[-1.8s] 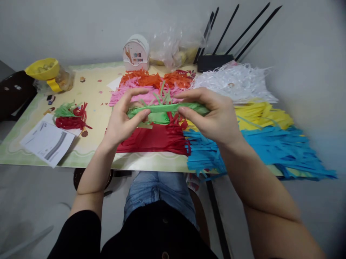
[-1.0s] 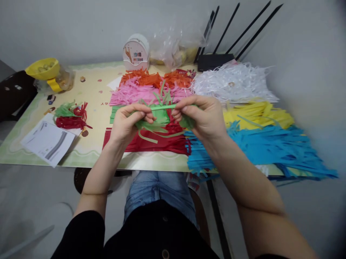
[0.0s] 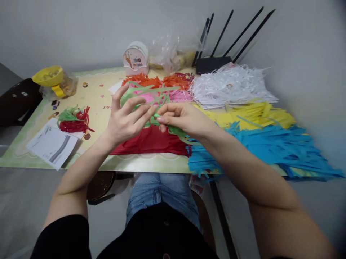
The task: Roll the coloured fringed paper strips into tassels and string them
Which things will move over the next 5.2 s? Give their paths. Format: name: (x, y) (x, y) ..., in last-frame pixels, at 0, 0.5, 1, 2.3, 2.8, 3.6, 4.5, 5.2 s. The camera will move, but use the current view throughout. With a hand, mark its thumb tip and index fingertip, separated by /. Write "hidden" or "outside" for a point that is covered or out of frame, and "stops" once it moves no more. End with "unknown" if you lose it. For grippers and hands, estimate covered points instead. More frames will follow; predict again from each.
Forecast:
green fringed paper strip: (155, 117) (161, 101) (154, 102) (162, 113) (157, 116) (151, 115) stops
left hand: (151, 112)/(150, 107) (157, 96)/(163, 92) (133, 74)/(136, 80) (165, 96)/(158, 99) (158, 96)/(154, 100) (148, 99)/(146, 101) (148, 99)/(148, 102) (151, 102)/(149, 104)
right hand: (152, 121)/(157, 121) (156, 96)/(153, 95) (214, 98)/(213, 99) (196, 92)/(196, 88) (154, 101)/(156, 104) (148, 100)/(145, 100) (151, 99)/(146, 100) (149, 102)/(150, 102)

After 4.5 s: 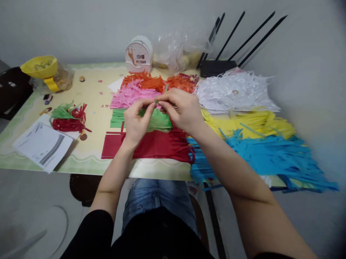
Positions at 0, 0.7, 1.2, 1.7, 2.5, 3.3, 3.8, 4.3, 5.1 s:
green fringed paper strip: (159, 119) (158, 121) (160, 120) (163, 121) (161, 122) (161, 128) (159, 126) (67, 100) (66, 114)
left hand: (157, 103)/(155, 105) (159, 106)/(156, 108) (159, 108)/(157, 109) (159, 110)/(158, 110) (161, 108)/(158, 110) (161, 113)/(159, 115) (161, 110)/(157, 114) (62, 102)/(62, 99) (159, 119)/(153, 109)
right hand: (159, 103)/(153, 103) (157, 106)/(157, 106) (157, 106)/(157, 106) (156, 106)/(159, 106) (157, 108)/(157, 104) (157, 117)/(158, 113) (157, 98)/(159, 98) (164, 92)/(161, 93) (158, 98)/(158, 100)

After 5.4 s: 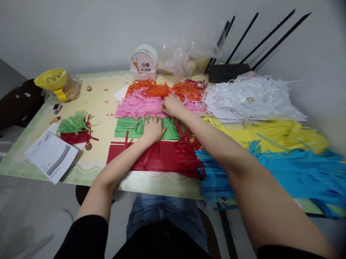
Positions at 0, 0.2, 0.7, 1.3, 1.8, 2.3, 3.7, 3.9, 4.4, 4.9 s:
pink fringed paper strip: (155, 106) (155, 106) (158, 104) (165, 104) (185, 103) (188, 126) (195, 148) (196, 148) (200, 145) (203, 154)
left hand: (165, 127)/(160, 118) (164, 122)/(161, 112) (167, 121)/(160, 112) (166, 122)/(160, 115) (156, 111)/(153, 107) (166, 121)/(168, 122) (174, 143)/(152, 147) (178, 146)/(155, 143) (182, 151)/(166, 138) (176, 153)/(170, 152)
right hand: (164, 108)/(163, 108) (163, 110)/(162, 109) (162, 100)/(162, 101) unknown

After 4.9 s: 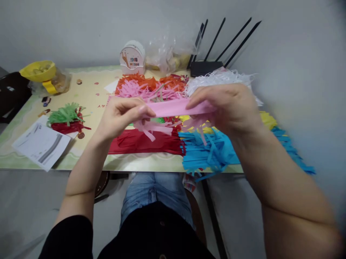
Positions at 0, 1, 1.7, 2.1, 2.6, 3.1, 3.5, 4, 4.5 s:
pink fringed paper strip: (169, 109) (165, 111) (163, 109) (162, 108) (163, 110) (162, 109) (160, 117) (162, 116) (158, 111)
left hand: (151, 109)/(149, 117) (148, 113)/(152, 109) (152, 113)/(148, 112) (152, 110)/(151, 105) (160, 115)/(149, 112) (149, 107)/(150, 108) (147, 120)/(142, 125) (155, 113)/(155, 116) (156, 109)/(152, 106)
right hand: (192, 99)/(186, 108) (180, 109)/(181, 110) (177, 109)/(175, 106) (173, 109)/(172, 105) (174, 111)/(169, 108) (174, 108)/(172, 104) (173, 120)/(170, 121) (168, 124)/(161, 115) (157, 116)/(159, 116)

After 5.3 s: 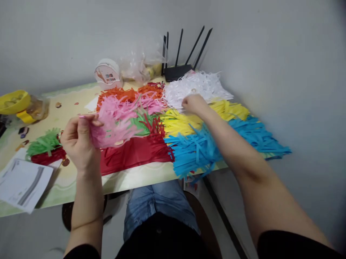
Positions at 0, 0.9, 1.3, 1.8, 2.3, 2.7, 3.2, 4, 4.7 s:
pink fringed paper strip: (111, 128) (131, 137) (140, 136) (130, 138) (129, 139) (129, 144) (124, 146) (122, 146) (126, 150)
left hand: (89, 116)/(93, 119) (135, 120)/(131, 122) (141, 118)/(140, 119) (128, 120)/(129, 122) (130, 120)/(128, 126) (126, 127)/(127, 129) (122, 129)/(119, 132) (122, 133)/(120, 131) (125, 136)/(123, 136)
right hand: (182, 105)/(181, 106) (166, 101)/(166, 99) (136, 116)/(137, 115) (125, 116)/(131, 116) (124, 120)/(130, 121) (121, 127)/(126, 124) (116, 133)/(122, 128) (122, 131)/(124, 133) (128, 130)/(125, 132)

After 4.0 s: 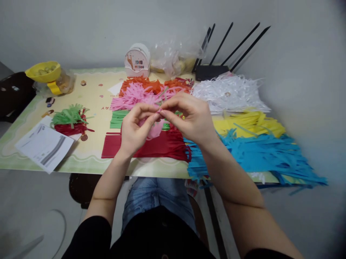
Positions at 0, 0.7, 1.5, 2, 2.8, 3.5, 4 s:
pink fringed paper strip: (156, 128) (159, 133) (158, 134) (159, 137) (157, 135) (159, 139) (161, 140)
left hand: (163, 114)/(155, 113) (162, 119)/(158, 119) (163, 116)/(161, 118) (165, 115)/(156, 118) (157, 112)/(150, 117) (161, 118)/(151, 122) (163, 118)/(152, 120)
right hand: (160, 113)/(160, 116) (168, 113)/(162, 115) (166, 113)/(163, 115) (163, 115)/(160, 118) (162, 111)/(161, 116) (156, 118)/(158, 125) (160, 115)/(160, 119)

